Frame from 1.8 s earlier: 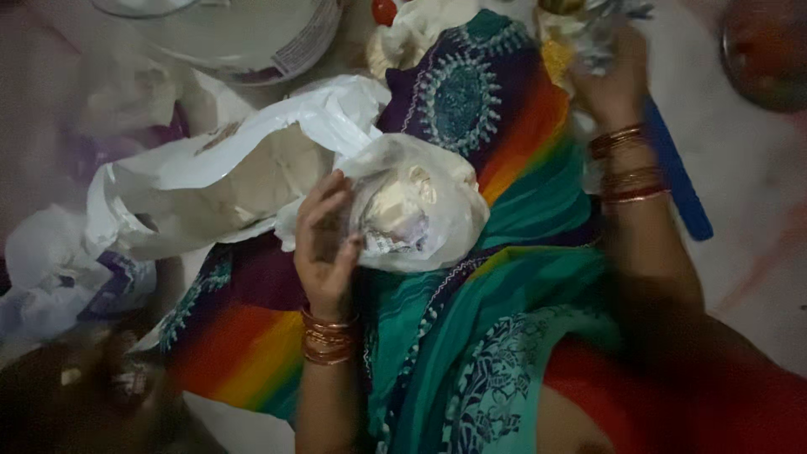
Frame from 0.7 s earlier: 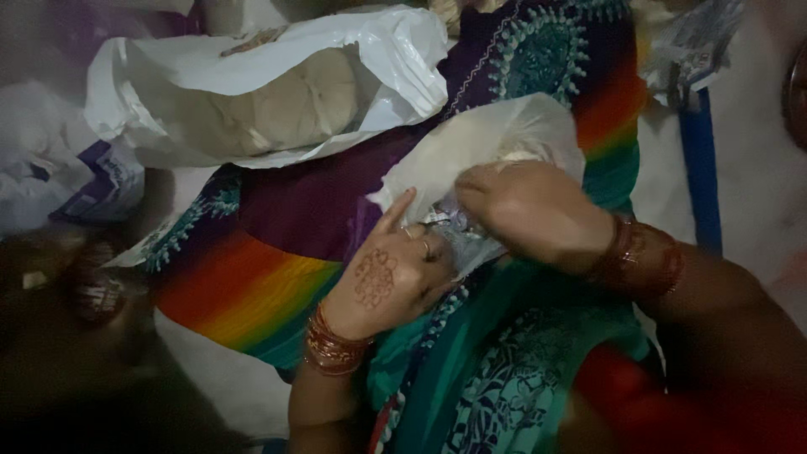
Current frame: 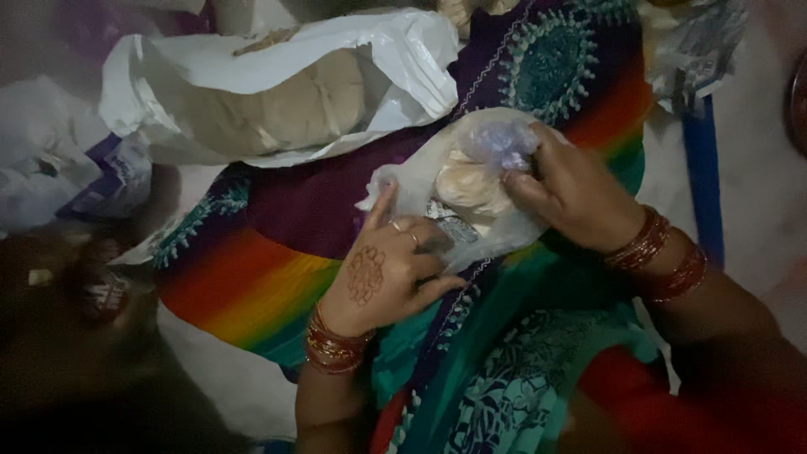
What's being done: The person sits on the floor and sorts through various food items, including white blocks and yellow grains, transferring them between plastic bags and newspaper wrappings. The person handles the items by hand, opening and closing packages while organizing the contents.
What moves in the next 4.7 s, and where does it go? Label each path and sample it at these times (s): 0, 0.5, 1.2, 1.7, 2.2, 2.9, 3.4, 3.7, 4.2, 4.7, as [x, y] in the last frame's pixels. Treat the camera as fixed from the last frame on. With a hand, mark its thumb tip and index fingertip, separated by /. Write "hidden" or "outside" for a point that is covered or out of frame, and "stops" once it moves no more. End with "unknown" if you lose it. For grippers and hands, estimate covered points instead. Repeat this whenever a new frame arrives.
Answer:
translucent white plastic bag: [469, 189] [501, 169] stops
small knotted clear plastic bag: [485, 170] [500, 152] [487, 190] [458, 189] [458, 183] outside outside outside [437, 6] outside
left hand: [458, 288]/[439, 278] [484, 235]/[452, 162] [431, 210]/[432, 136] [435, 207]/[423, 149] [440, 194]/[421, 164] [438, 9]/outside outside [429, 1]/outside [451, 36]/[441, 19] [410, 27]/[394, 14]
right hand: [509, 176]/[516, 141] [538, 144]/[515, 145] [500, 232]/[504, 203] [501, 217]/[500, 174] [494, 212]/[493, 148] [445, 4]/outside outside outside outside outside

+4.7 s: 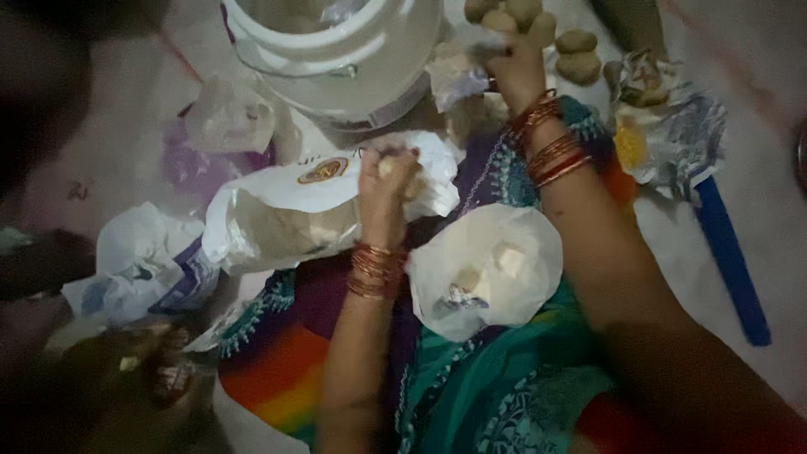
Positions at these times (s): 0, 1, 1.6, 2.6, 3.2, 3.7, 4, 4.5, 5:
small knotted clear plastic bag: [458, 73] [423, 133] [424, 148] [428, 163] [416, 168] [410, 157] [408, 157] [417, 150] [418, 155]
oval potato: hidden [387, 135] [413, 136] [485, 61] [450, 62] [450, 62] hidden hidden hidden
oblong potato: hidden hidden hidden [447, 172] [443, 186] [454, 115] [460, 77] [454, 83] [454, 83]
round potato: [393, 169] hidden hidden [403, 192] [398, 190] [388, 191] [373, 190] [386, 189] [398, 195]
left hand: [417, 157]/[406, 149] [407, 159]/[382, 134] [420, 166]/[398, 135] [399, 165]/[391, 139] [392, 166]/[385, 144] [382, 168]/[379, 145] [368, 168]/[364, 160] [370, 155]/[379, 149] [404, 167]/[400, 145]
right hand: [485, 57]/[478, 45] [450, 121]/[423, 107] [420, 158]/[412, 126] [508, 39]/[495, 41] [432, 171]/[422, 164] [432, 183]/[430, 143] [456, 97]/[467, 55] [414, 145]/[410, 134] [424, 133]/[409, 117]

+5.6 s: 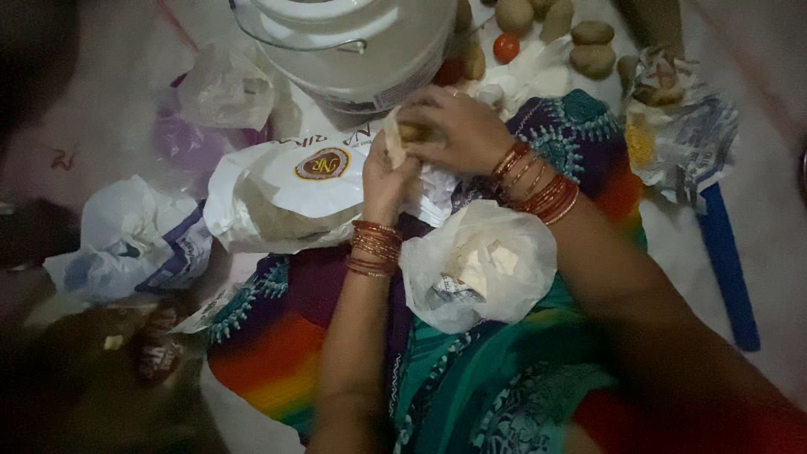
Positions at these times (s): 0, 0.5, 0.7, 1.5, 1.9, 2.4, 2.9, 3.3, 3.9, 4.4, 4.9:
translucent white plastic bag: [479, 265] [479, 265] [479, 265] [479, 265] [479, 265] [479, 265] [479, 265] [479, 265] [479, 265] [483, 238] [489, 224]
small knotted clear plastic bag: [406, 141] [415, 128] [415, 123] [415, 121] [423, 137] [288, 112] [302, 111] stops
small yellowish potato: [411, 130] [504, 16] [478, 15] [478, 15] [478, 15] [478, 15] hidden hidden hidden hidden hidden
round potato: [397, 180] [392, 182] [393, 183] [398, 185] [373, 176] [343, 166] [389, 130] [428, 111] hidden hidden hidden
newspaper wrapping with pale powder: [451, 286] [451, 286] [451, 286] [451, 286] [451, 286] [451, 286] [451, 286] [451, 286] [451, 286] [461, 267] [453, 268]
left hand: [416, 156]/[399, 120] [390, 148]/[389, 128] [391, 144]/[389, 132] [401, 140]/[404, 127] [412, 145]/[394, 124] [317, 131]/[324, 121] [351, 126]/[371, 104] [361, 126]/[361, 106] [326, 118]/[282, 89] [430, 249]/[427, 203] [434, 275]/[447, 240]
right hand: [412, 150]/[405, 117] [503, 28]/[500, 9] [473, 59]/[468, 46] [431, 133]/[427, 119] [434, 129]/[436, 119] [432, 120]/[417, 94] [421, 150]/[399, 104] [438, 124]/[434, 95] [492, 10]/[496, 22] [482, 262]/[458, 244] [464, 272]/[464, 257]

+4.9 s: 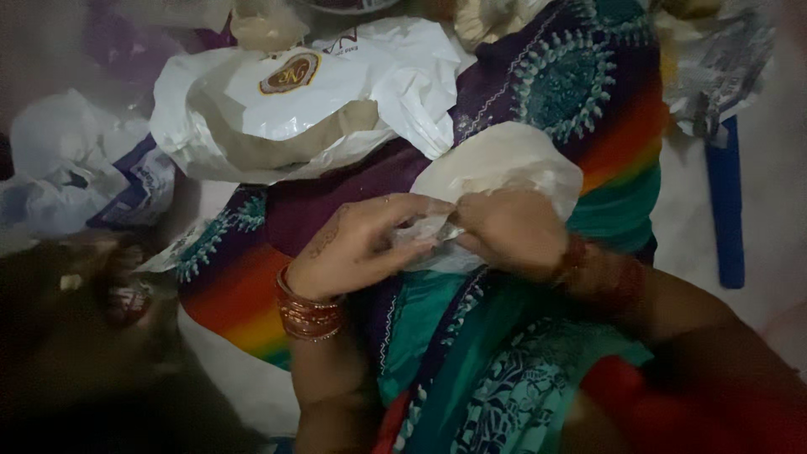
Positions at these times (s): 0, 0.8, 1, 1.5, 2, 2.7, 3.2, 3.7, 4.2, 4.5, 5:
translucent white plastic bag: [494, 189] [476, 205] [471, 206] [469, 220] [474, 293] stops
newspaper wrapping with pale powder: [444, 230] [488, 178] [492, 172] [514, 163] [477, 162] [466, 177] [490, 171] [458, 134] [503, 134] [506, 108] [497, 103]
left hand: [427, 247]/[443, 206] [403, 270]/[429, 196] [406, 263]/[427, 193] [417, 193]/[414, 143] [421, 182]/[452, 138] [455, 221]/[458, 159] [460, 236]/[468, 172] [426, 166]/[445, 130] [412, 156]/[437, 133] [394, 149]/[418, 122] [402, 163]/[428, 138]
right hand: [457, 237]/[457, 220] [514, 185]/[511, 166] [526, 178]/[523, 160] [553, 144]/[533, 119] [505, 166]/[504, 128] [523, 191]/[519, 152] [550, 71]/[563, 61] [443, 208]/[467, 155] [559, 137]/[552, 139] [590, 121]/[576, 118] [591, 111]/[569, 100]

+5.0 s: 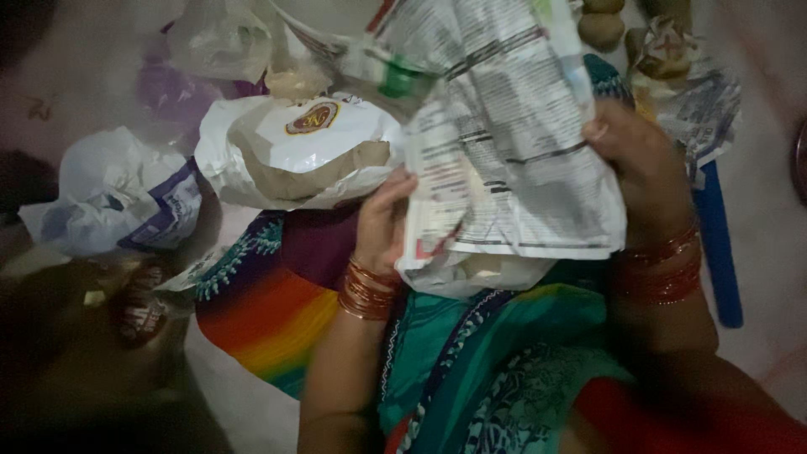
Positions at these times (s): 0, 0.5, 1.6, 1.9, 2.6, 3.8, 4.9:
translucent white plastic bag: [479, 271] [479, 271] [479, 271] [479, 271] [547, 209] [501, 218] [506, 214]
newspaper wrapping with pale powder: [498, 132] [499, 134] [698, 216] [733, 237] [712, 209] stops
left hand: [413, 183]/[437, 163] [379, 189]/[403, 165] [654, 228]/[644, 210] [669, 219]/[675, 163] [527, 261]/[498, 203] [430, 298]/[410, 258] [449, 295]/[437, 257]
right hand: [578, 136]/[559, 128] [591, 148]/[600, 107] [780, 236]/[790, 227] outside [526, 221]/[525, 181] [493, 230]/[482, 221] [494, 225]/[479, 212]

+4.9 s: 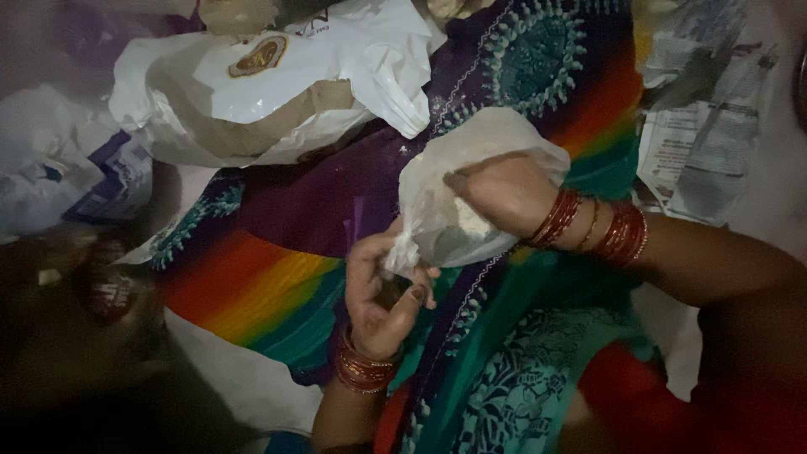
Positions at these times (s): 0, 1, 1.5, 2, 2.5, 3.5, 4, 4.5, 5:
translucent white plastic bag: [469, 189] [475, 189] [463, 197] [480, 197] [495, 172] [477, 156] [492, 175] [492, 188] [493, 187]
bunch of white food blocks: hidden [454, 188] [501, 180] [469, 50] outside outside stops
left hand: [418, 279]/[399, 240] [411, 277]/[390, 237] [408, 281]/[383, 239] [425, 274]/[411, 238] [429, 264]/[452, 225] [367, 264]/[402, 188] [367, 315]/[427, 236] [366, 321]/[430, 241] [360, 327]/[435, 249]
right hand: [468, 190]/[451, 176] [467, 213]/[461, 197] [496, 183]/[478, 159] unknown

